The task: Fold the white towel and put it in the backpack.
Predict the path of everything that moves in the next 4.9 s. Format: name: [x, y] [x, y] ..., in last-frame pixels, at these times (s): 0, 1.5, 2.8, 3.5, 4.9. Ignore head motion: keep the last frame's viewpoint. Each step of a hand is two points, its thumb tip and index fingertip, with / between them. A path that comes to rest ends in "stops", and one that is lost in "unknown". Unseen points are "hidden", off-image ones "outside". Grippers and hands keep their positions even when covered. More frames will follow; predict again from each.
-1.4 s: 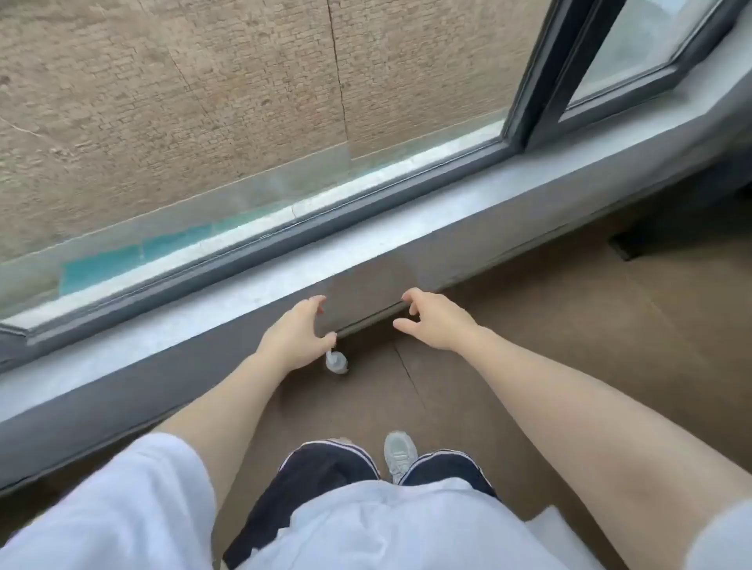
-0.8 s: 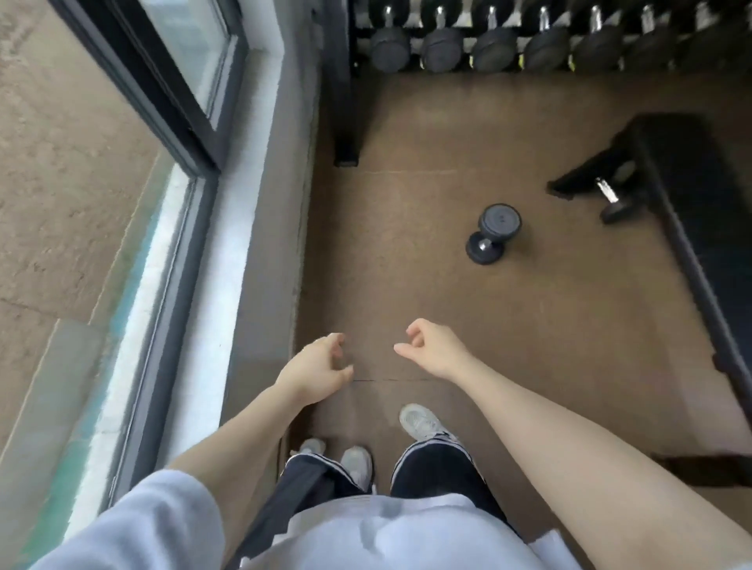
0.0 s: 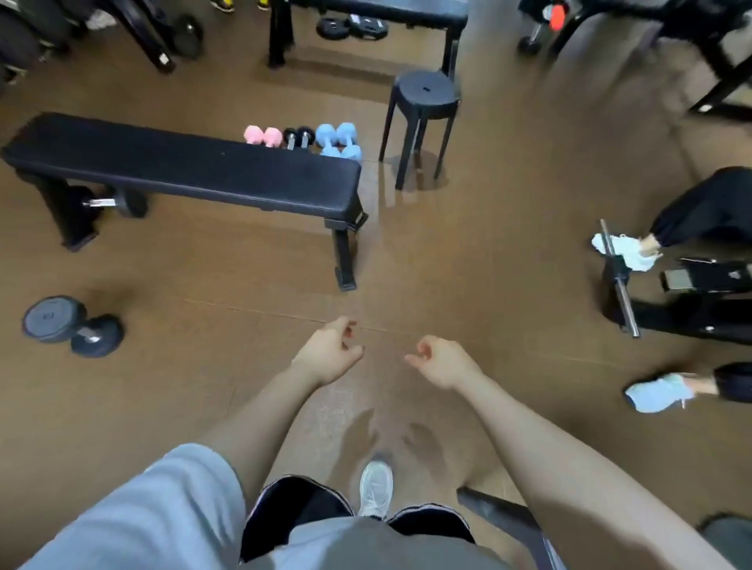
left hand: [362, 344]/[355, 320] [558, 46]/[558, 45] outside outside outside
right hand: [405, 355]/[418, 353] [591, 54]/[594, 65] outside outside outside

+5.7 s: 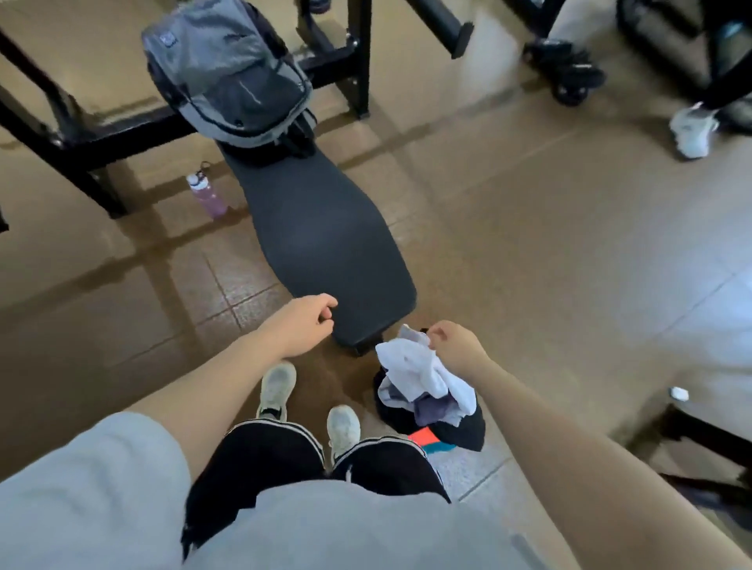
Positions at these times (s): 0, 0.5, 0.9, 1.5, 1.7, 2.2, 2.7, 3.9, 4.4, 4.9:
white towel: [421, 370] [421, 370] [430, 364] [432, 357] [409, 357] [363, 345] [276, 310] [324, 238] [322, 235] [321, 229]
left hand: [332, 317]/[338, 296] [394, 308]/[407, 303] [403, 325]/[415, 320] [427, 330]/[454, 320] [425, 348]/[451, 345] [362, 317]/[369, 324] [222, 226]/[228, 225] [318, 221]/[324, 223] [329, 298]/[336, 287] [320, 342]/[326, 321]
right hand: [435, 337]/[429, 344] [440, 375]/[440, 376] [425, 367]/[441, 368] [446, 357]/[446, 354] [433, 346]/[437, 345] [407, 367]/[409, 370] [359, 336]/[357, 326] [370, 248]/[372, 245] [369, 279]/[367, 282] [373, 282]/[375, 286]

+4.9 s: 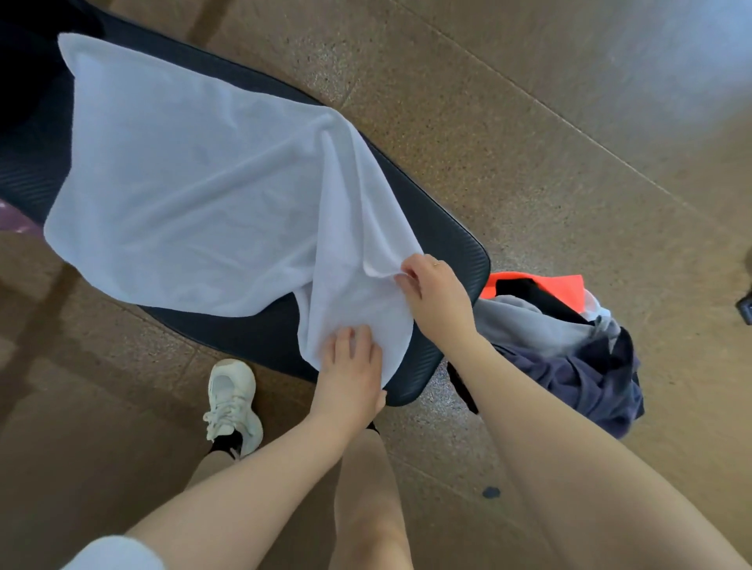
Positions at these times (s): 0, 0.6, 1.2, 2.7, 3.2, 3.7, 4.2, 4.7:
white towel: [241, 200] [288, 248] [223, 257] [58, 165] [201, 211] [263, 237] [277, 247] [308, 220]
left hand: [364, 423]/[352, 378] [430, 418]/[438, 382] [50, 237]/[71, 231] outside [187, 291]/[177, 291] [307, 369]/[305, 372] [242, 128]/[279, 108] [260, 76]/[284, 51]
right hand: [400, 274]/[407, 278] [525, 279]/[548, 260] [163, 127]/[169, 130] outside [360, 149]/[349, 151] [416, 222]/[410, 225] [406, 231]/[403, 233] [454, 184]/[457, 168]

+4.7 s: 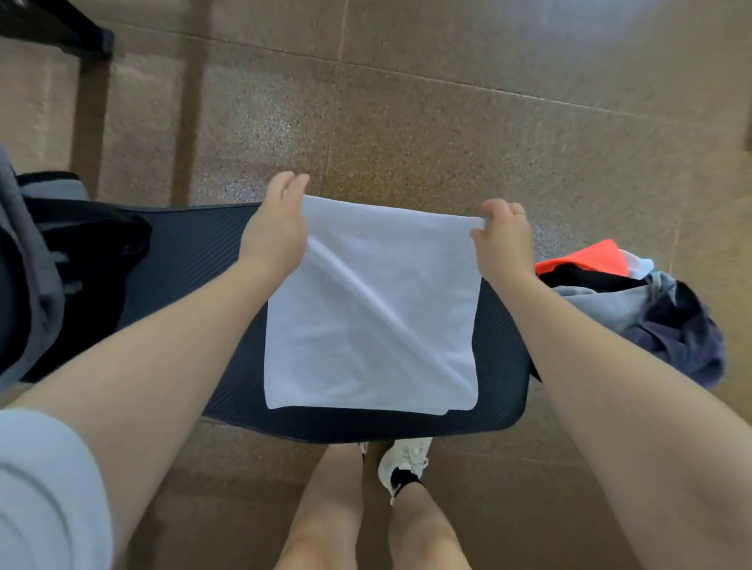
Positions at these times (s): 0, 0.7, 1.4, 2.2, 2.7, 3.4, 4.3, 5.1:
white towel: [376, 308] [373, 309] [365, 319] [349, 318] [343, 338] [337, 334] [342, 331] [339, 326]
left hand: [296, 213]/[304, 183] [282, 401]/[283, 391] [251, 393]/[248, 397] [242, 388]/[245, 382] [234, 408]/[237, 419] [320, 339]/[313, 286] [291, 274]/[262, 227] [227, 443]/[260, 412]
right hand: [484, 228]/[479, 211] [463, 386]/[464, 389] [454, 399]/[452, 391] [405, 408]/[409, 406] [430, 425]/[442, 419] [341, 329]/[345, 284] [408, 323]/[434, 281] [414, 441]/[401, 431]

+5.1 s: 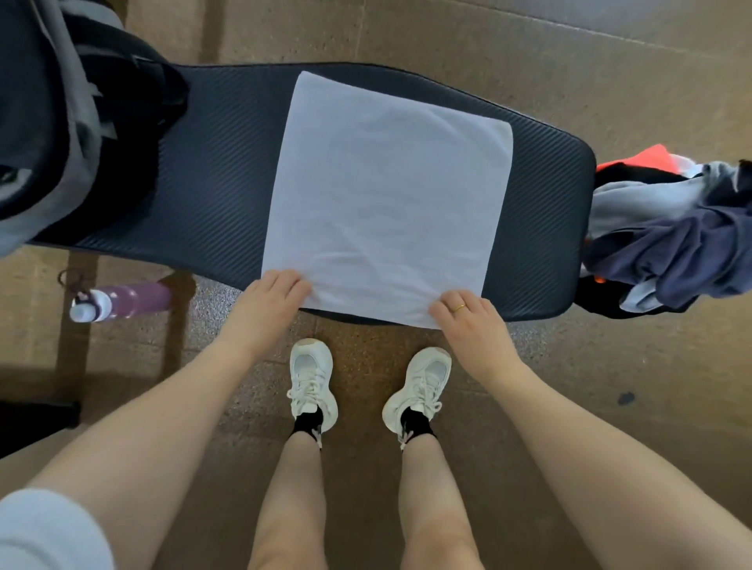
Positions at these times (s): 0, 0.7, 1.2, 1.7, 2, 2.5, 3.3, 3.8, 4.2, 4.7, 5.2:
white towel: [385, 200] [399, 222] [409, 201] [412, 189] [411, 181] [409, 184] [405, 188] [397, 190] [385, 165] [368, 177] [373, 180]
left hand: [262, 326]/[299, 290] [286, 265]/[296, 255] [324, 277]/[330, 257] [318, 131]/[319, 140] [305, 104]/[310, 115] [375, 160]/[378, 129] [387, 173]/[371, 123] [462, 226]/[467, 162] [437, 105]/[458, 113] [396, 148]/[398, 137] [305, 176]/[285, 161]
right hand: [461, 324]/[446, 318] [500, 274]/[493, 270] [502, 204]/[500, 205] [506, 141]/[512, 135] [515, 131]/[511, 141] [390, 155]/[392, 124] [492, 181]/[513, 151] [490, 204]/[519, 197] [437, 185]/[455, 134] [376, 208]/[398, 153] [367, 205]/[399, 135]

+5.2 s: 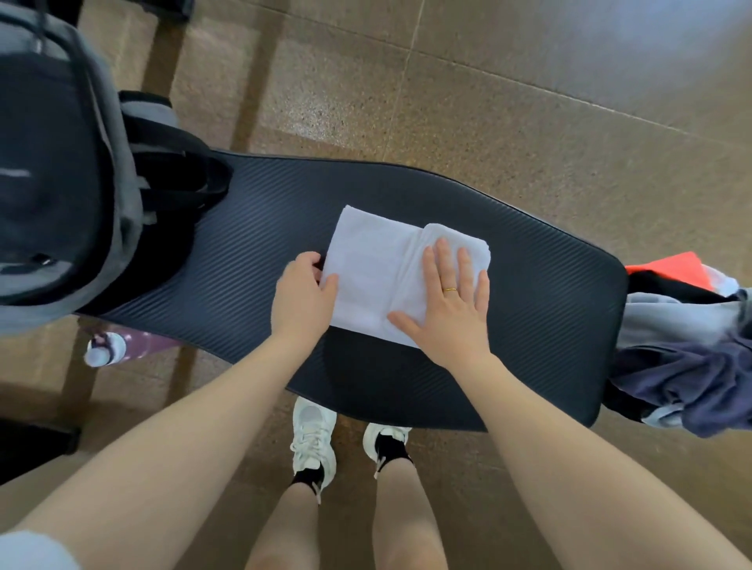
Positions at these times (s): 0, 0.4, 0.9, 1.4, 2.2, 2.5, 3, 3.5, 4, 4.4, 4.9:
white towel: [402, 280] [414, 278] [453, 289] [451, 289] [417, 288] [376, 303] [375, 317] stops
gray and black backpack: [76, 170] [76, 170] [76, 170] [76, 170] [76, 170] [76, 170] [76, 170] outside outside outside [31, 246]
left hand: [335, 273]/[317, 253] [386, 271]/[375, 270] [470, 301]/[459, 299] [456, 333]/[427, 263] [410, 305]/[393, 267] [335, 277]/[320, 285] [163, 308]/[169, 291] [98, 232]/[27, 187] outside/[14, 199] outside outside
right hand: [394, 307]/[433, 243] [403, 314]/[430, 249] [503, 259]/[499, 244] [477, 256]/[483, 221] [423, 276]/[428, 277] [382, 262]/[401, 258] [286, 223]/[291, 227] [71, 166]/[96, 142] [102, 130]/[2, 51] outside outside

